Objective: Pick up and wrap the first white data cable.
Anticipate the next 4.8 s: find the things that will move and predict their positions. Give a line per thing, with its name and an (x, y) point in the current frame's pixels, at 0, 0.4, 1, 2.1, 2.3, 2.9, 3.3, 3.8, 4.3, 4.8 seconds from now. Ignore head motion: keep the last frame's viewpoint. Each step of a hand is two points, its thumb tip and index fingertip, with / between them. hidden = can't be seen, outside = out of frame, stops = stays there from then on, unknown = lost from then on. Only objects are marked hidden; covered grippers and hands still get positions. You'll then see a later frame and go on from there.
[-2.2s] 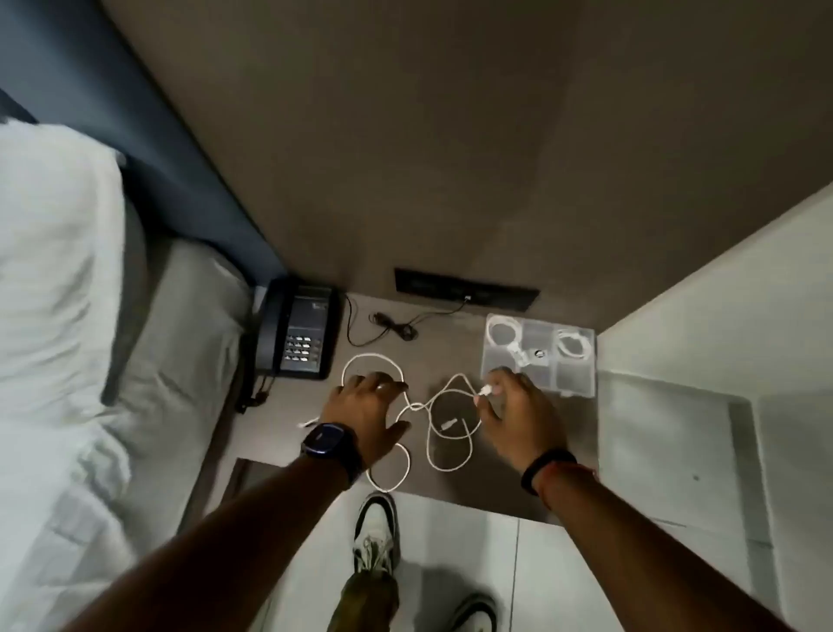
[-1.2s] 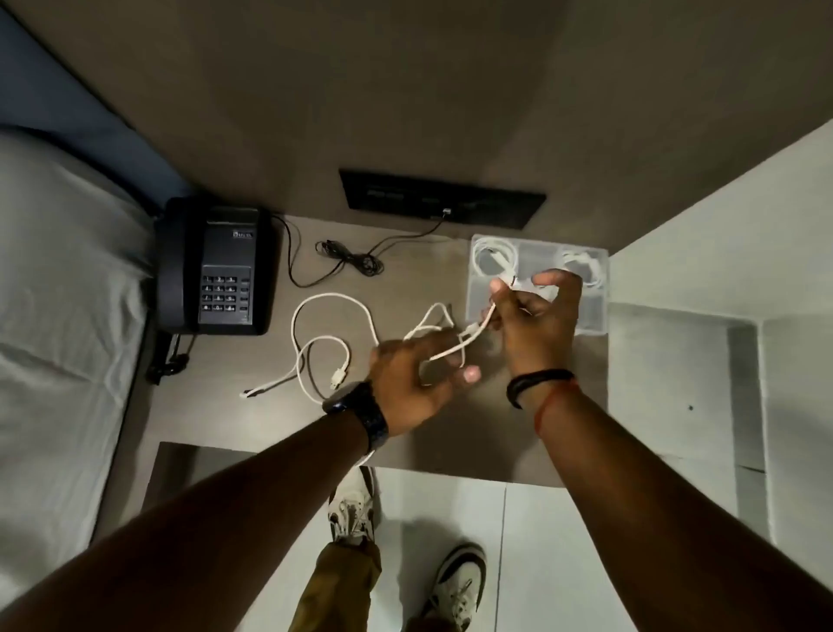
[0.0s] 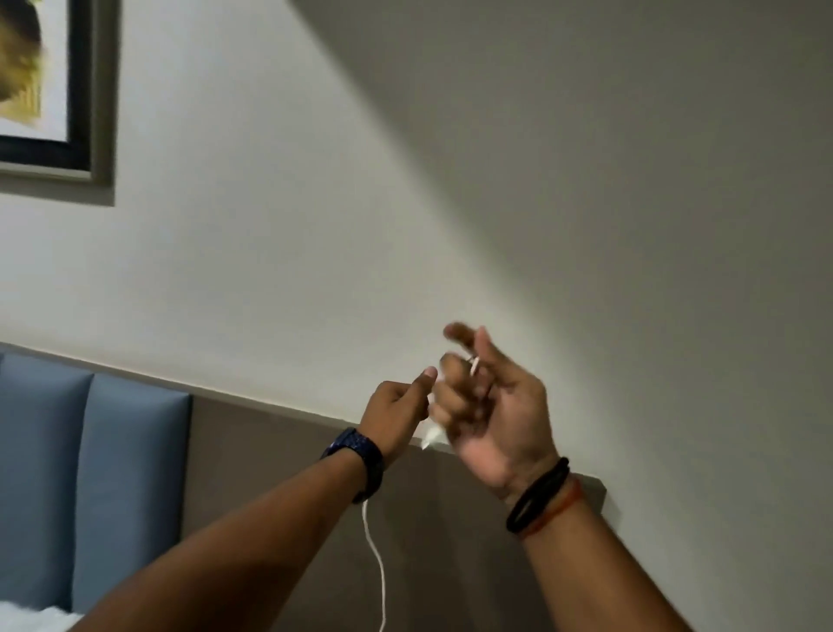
white data cable: (427, 440) (443, 390) (494, 350) (611, 355) (568, 384) (541, 343) (609, 374) (540, 403) (579, 373) (590, 388)
left hand: (434, 372)/(417, 416) (448, 360)/(395, 392) (476, 330)/(440, 394) (455, 339)/(396, 390) (446, 316)/(380, 356) (470, 373)/(421, 430) (488, 386)/(445, 433) (478, 353)/(475, 383) (518, 372)/(538, 383) (535, 374)/(554, 372)
right hand: (470, 331)/(443, 339) (477, 347)/(495, 383) (586, 234)/(588, 237) (624, 270)/(620, 285) (498, 381)/(550, 438) (560, 236)/(555, 290) (542, 346)/(569, 407) (533, 337)/(584, 419) (601, 312)/(653, 393) (602, 331)/(653, 405)

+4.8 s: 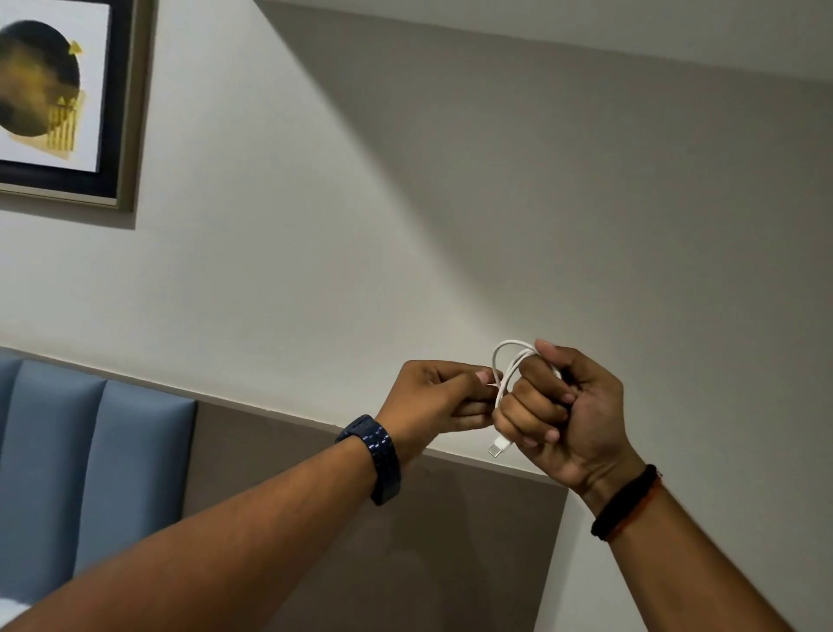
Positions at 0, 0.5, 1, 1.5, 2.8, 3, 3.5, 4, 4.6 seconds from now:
white data cable: (517, 382) (509, 386) (493, 389) (499, 394) (476, 412) (475, 413) (467, 417) (463, 404) (460, 406)
left hand: (489, 376)/(503, 375) (491, 401)/(499, 380) (470, 402)/(474, 408) (477, 393)/(482, 393) (478, 416)/(456, 391) (459, 415)/(450, 399) (417, 398)/(422, 398) (432, 378)/(443, 374) (444, 377)/(457, 389)
right hand: (532, 343)/(565, 396) (526, 353)/(554, 398) (507, 366)/(534, 401) (515, 370)/(513, 409) (486, 400)/(481, 416) (485, 400)/(482, 417) (491, 406)/(490, 421) (478, 391)/(467, 389) (476, 394)/(464, 388)

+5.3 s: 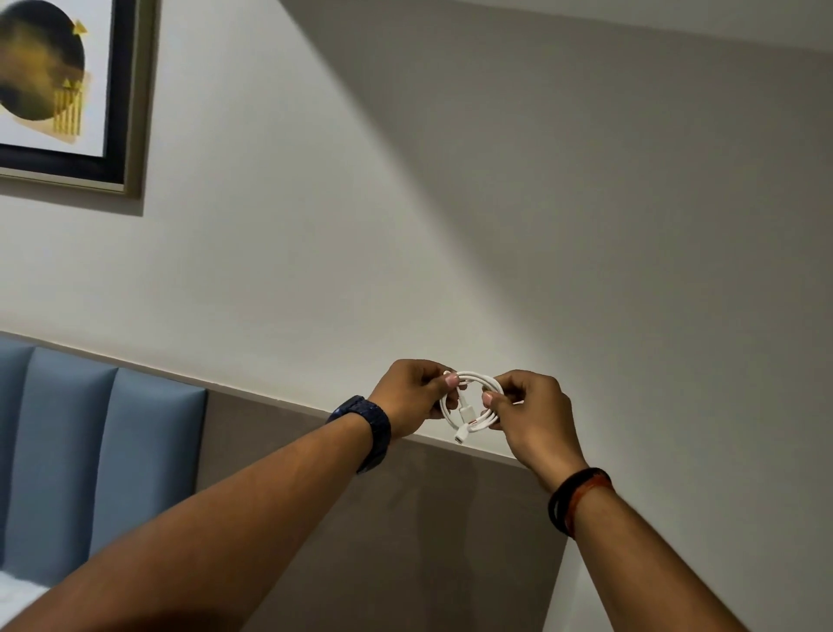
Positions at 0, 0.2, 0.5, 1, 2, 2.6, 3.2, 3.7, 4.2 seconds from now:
white data cable: (471, 403) (472, 402) (466, 407) (468, 408) (474, 431) (476, 429) (478, 431) (467, 420) (473, 421)
left hand: (452, 372)/(460, 387) (452, 372)/(461, 385) (447, 377)/(461, 394) (453, 375)/(461, 375) (472, 422)/(469, 419) (466, 403)/(452, 396) (441, 417)/(435, 412) (441, 401)/(440, 402) (459, 416)/(455, 413)
right hand: (488, 393)/(483, 394) (488, 395)/(483, 391) (480, 407)/(472, 402) (479, 413)/(469, 408) (485, 423)/(476, 420) (487, 421)/(479, 418) (498, 424)/(489, 423) (478, 416)/(468, 408) (489, 420)/(476, 411)

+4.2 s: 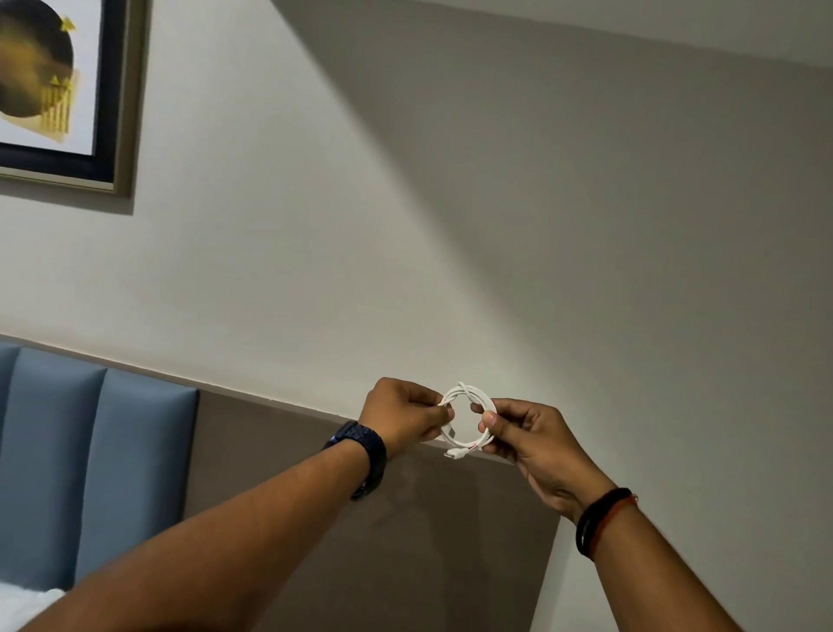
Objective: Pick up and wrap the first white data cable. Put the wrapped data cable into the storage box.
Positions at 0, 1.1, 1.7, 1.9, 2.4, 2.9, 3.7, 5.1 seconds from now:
white data cable: (466, 418) (450, 403) (464, 414) (455, 413) (472, 422) (448, 425) (475, 416) outside
left hand: (452, 414)/(448, 411) (425, 394)/(431, 390) (442, 406)/(446, 404) (435, 401)/(442, 401) (447, 410)/(454, 409) (423, 406)/(431, 406) (463, 417)/(456, 415) outside
right hand: (481, 417)/(469, 408) (466, 445)/(477, 423) (484, 421)/(480, 414) (472, 414)/(466, 421) (474, 420)/(476, 395) (489, 458)/(493, 446) (502, 427)/(497, 427) outside

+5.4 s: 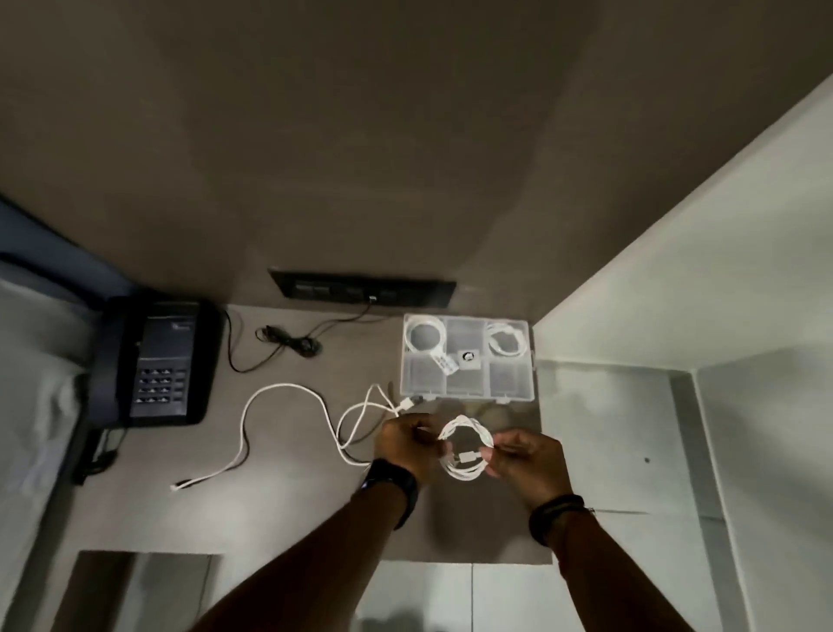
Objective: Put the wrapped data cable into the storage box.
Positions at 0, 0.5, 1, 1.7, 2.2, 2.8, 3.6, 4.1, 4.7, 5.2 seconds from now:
white data cable: (465, 448) (469, 421) (473, 456) (476, 488) (479, 498) (482, 501) (514, 515) (504, 507) (491, 504) (491, 504)
clear plastic storage box: (467, 358) (465, 359) (461, 389) (463, 410) (465, 403) (463, 399) (470, 394) (469, 395) (469, 396) (475, 404)
left hand: (447, 453)/(438, 429) (460, 418)/(404, 392) (458, 458)/(406, 403) (463, 486)/(438, 468) (436, 435)/(431, 445) (427, 432)/(428, 442) (506, 424)/(513, 445) (507, 432)/(508, 450) (439, 424)/(467, 391) (460, 442)/(468, 408)
right hand: (480, 459)/(484, 448) (481, 428)/(494, 401) (488, 461)/(492, 429) (488, 495)/(494, 482) (498, 502)/(496, 491) (498, 504)/(497, 494) (515, 505)/(517, 499) (504, 508)/(510, 493) (504, 507)/(504, 495) (503, 506)/(502, 495)

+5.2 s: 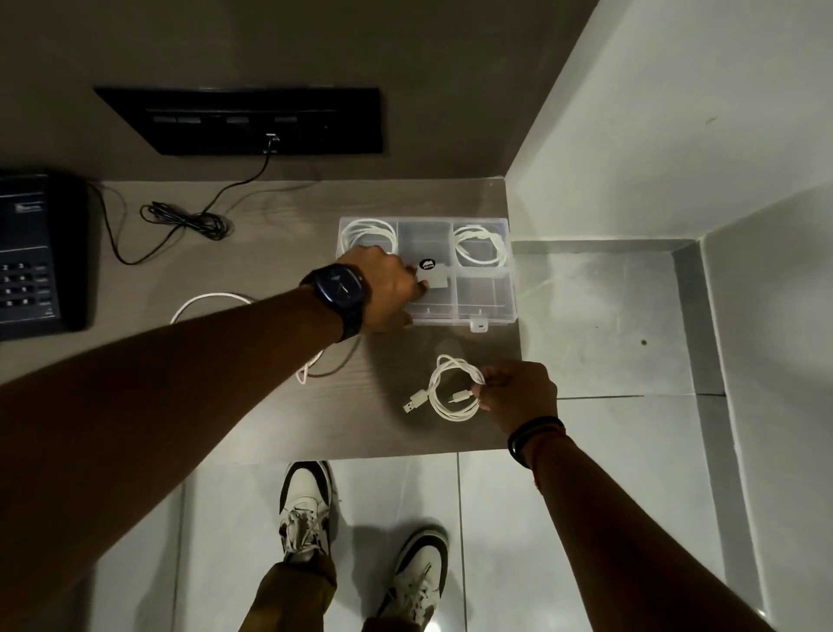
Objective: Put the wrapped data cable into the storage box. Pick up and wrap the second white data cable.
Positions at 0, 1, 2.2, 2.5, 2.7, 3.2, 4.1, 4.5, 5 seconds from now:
white data cable: (454, 388) (432, 292) (437, 308) (438, 307) (439, 306) (426, 305) (426, 305) hidden hidden
white data cable: (221, 300) (221, 300) (221, 300) (221, 300) (221, 300) (259, 318) hidden hidden hidden
left hand: (409, 318)/(420, 279) (416, 316)/(424, 275) (421, 312)/(426, 301) (421, 314)/(442, 281) (403, 314)/(401, 275) (297, 374)/(302, 364) unknown
right hand: (469, 389)/(467, 377) (450, 292)/(448, 281) (458, 307)/(461, 300) (458, 310)/(458, 306) (450, 310)/(454, 288) (354, 350)/(379, 317) unknown

